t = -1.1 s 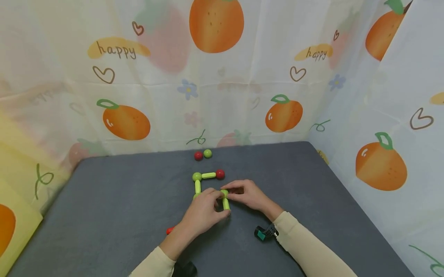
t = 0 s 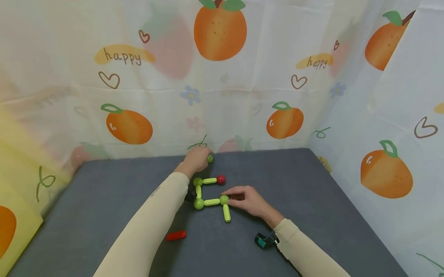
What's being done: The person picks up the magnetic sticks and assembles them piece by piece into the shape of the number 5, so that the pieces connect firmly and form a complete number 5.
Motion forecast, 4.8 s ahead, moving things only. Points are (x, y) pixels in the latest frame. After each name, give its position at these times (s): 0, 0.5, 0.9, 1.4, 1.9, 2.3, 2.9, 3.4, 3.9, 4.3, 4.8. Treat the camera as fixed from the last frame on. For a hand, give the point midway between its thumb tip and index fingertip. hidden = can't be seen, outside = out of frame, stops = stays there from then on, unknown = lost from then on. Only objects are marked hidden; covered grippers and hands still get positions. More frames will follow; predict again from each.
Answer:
green magnetic ball: (210, 158) (211, 161) (213, 165) (213, 164) (212, 184) (215, 202) (221, 219) (225, 225) (228, 227) stops
left hand: (206, 157) (209, 160) (212, 163) (211, 164) (209, 185) (213, 205) (219, 219) (222, 226) (225, 229) stops

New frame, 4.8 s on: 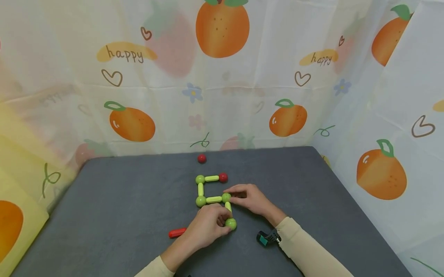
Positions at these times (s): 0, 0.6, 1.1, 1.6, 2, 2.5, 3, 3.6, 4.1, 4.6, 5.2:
red magnetic stick: (178, 232) (178, 232) (181, 231) (182, 230) (195, 224) (209, 223) (214, 224) stops
left hand: (228, 225) (197, 213) (182, 230) (181, 233) (194, 226) (209, 225) (214, 226) (215, 226) (215, 219) (196, 164) (197, 156)
right hand: (222, 196) (231, 189) (229, 209) (224, 221) stops

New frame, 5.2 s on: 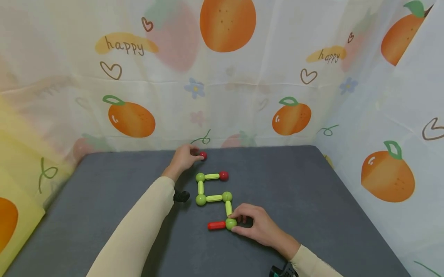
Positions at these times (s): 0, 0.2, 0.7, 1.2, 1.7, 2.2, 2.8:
red magnetic ball: (203, 155) (203, 155) (202, 156) (200, 178) (193, 207) (198, 223) (201, 227)
left hand: (198, 153) (199, 154) (199, 156) (197, 179) (191, 208) (197, 224) (200, 227)

